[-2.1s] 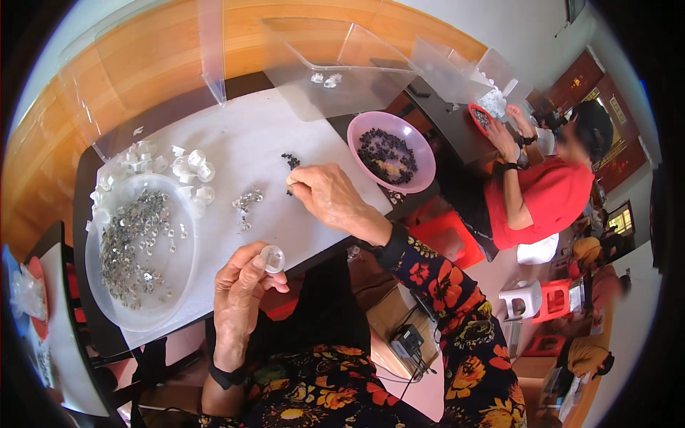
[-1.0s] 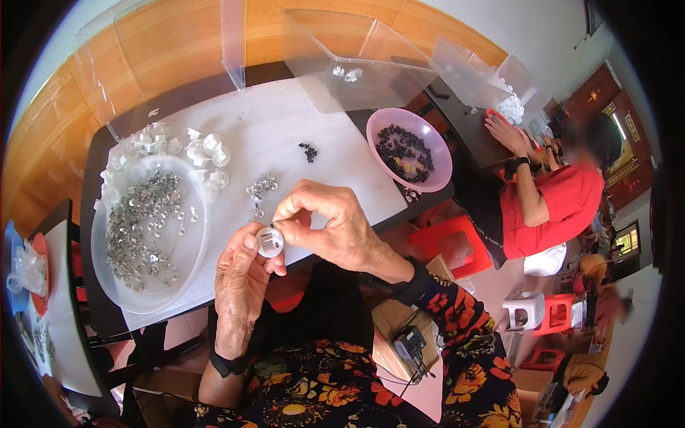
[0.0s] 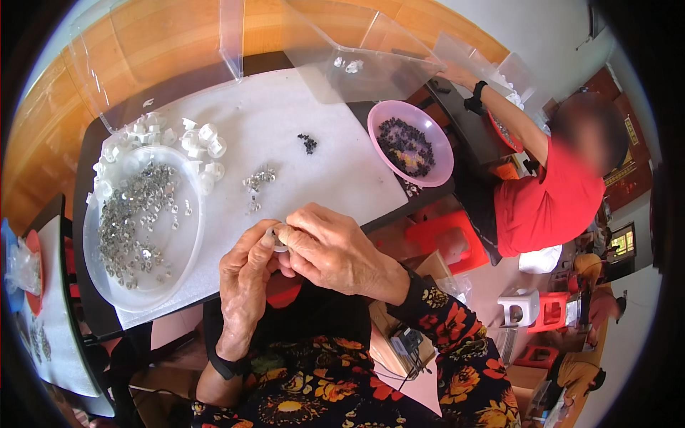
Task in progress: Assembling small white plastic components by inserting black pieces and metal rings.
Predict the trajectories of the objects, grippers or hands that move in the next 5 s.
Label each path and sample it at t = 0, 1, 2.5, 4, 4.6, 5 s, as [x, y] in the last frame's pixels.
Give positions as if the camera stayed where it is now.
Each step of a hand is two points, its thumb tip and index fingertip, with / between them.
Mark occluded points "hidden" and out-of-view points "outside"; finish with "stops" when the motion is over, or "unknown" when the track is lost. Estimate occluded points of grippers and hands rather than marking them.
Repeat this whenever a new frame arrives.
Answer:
white round plastic component: [278, 240] [366, 46] [330, 56] stops
bunch of white plastic components: [202, 140] [202, 140] [225, 131] [235, 135] stops
right hand: [291, 249]/[286, 235] [364, 27]/[366, 34] [226, 192]/[226, 181] [289, 226]/[294, 225] [292, 231]/[300, 234] [291, 233]/[302, 235]

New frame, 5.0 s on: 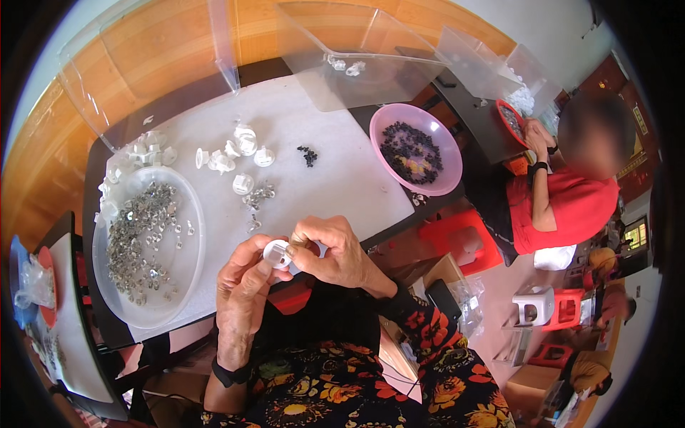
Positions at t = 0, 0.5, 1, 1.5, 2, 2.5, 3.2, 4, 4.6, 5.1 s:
white round plastic component: [277, 254] [278, 253] [279, 256] [279, 257] [286, 260] [290, 266] [282, 272] [248, 263] [250, 260] [252, 258]
small metal ring: hidden hidden hidden hidden hidden hidden hidden [272, 241] [286, 240] [287, 241]
left hand: [260, 260]/[271, 238] [259, 257]/[272, 241] [259, 259]/[272, 242] [258, 257]/[267, 248] [272, 265]/[280, 244] [273, 268]/[284, 253] [265, 273]/[278, 259] [229, 266]/[240, 253] unknown
right hand: [292, 251]/[303, 252] [288, 250]/[304, 252] [290, 253]/[304, 254] [289, 256]/[293, 246] [293, 251]/[289, 242] [292, 236]/[289, 231] [275, 208]/[280, 205] [283, 240]/[276, 237] [299, 240]/[299, 233] [298, 241]/[293, 235]

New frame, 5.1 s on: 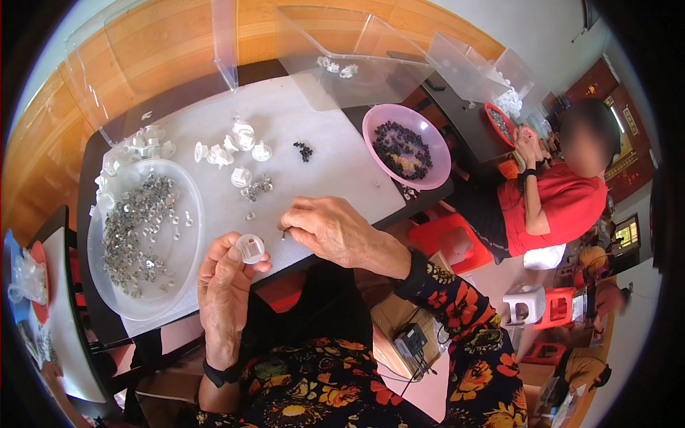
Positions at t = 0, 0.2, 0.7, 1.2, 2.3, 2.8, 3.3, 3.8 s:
white round plastic component: [249, 248] [250, 248] [261, 249] [264, 248] [271, 248] [270, 252] [265, 248] [282, 255]
small metal ring: [284, 233] [281, 236] [274, 244] hidden [282, 241] hidden hidden hidden
left hand: [230, 250]/[241, 238] [231, 250]/[242, 238] [242, 252]/[252, 238] [246, 250]/[257, 236] [255, 251]/[270, 236] [251, 248]/[273, 236] [247, 244]/[268, 235] [264, 252]/[282, 244]
right hand: [294, 233]/[289, 227] [294, 234]/[294, 228] [285, 244]/[290, 237] [279, 257]/[279, 252] [288, 244]/[287, 243] [284, 253]/[279, 246] [278, 252]/[276, 247] [312, 149]/[306, 144]

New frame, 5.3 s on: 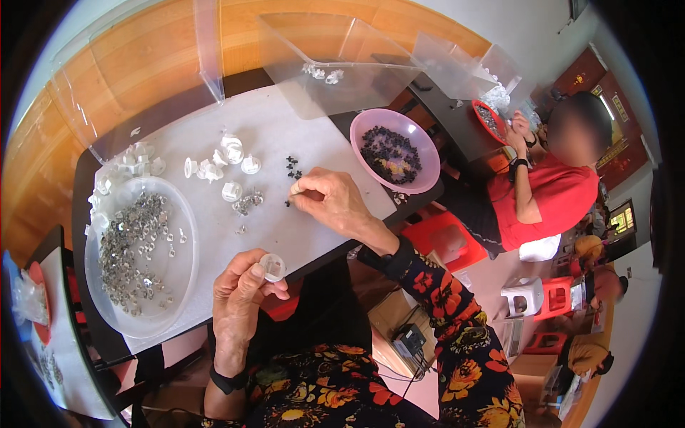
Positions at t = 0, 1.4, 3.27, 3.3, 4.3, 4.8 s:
white round plastic component: [272, 266] [262, 261] [265, 269] [264, 269] [263, 271] [271, 251]
left hand: [254, 267]/[270, 255] [242, 261]/[260, 244] [248, 263]/[271, 247] [249, 263]/[271, 246] [243, 260]/[268, 250] [244, 256]/[260, 235]
right hand: [298, 197]/[298, 194] [293, 214]/[296, 210] [274, 262]/[280, 259] [274, 264]/[280, 259] [279, 278]/[266, 260] [273, 256]/[269, 228]

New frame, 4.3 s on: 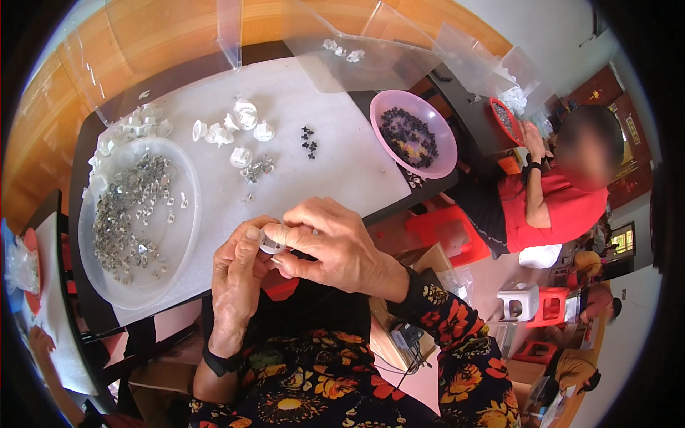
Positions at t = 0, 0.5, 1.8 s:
white round plastic component: [271, 242] [283, 220] [342, 51]
white round plastic component: [241, 157] [241, 157] [260, 228]
left hand: [249, 229]/[277, 221] [251, 224]/[270, 205] [253, 227]/[257, 209]
right hand: [287, 252]/[275, 230] [283, 226]/[282, 195] [275, 229]/[274, 214]

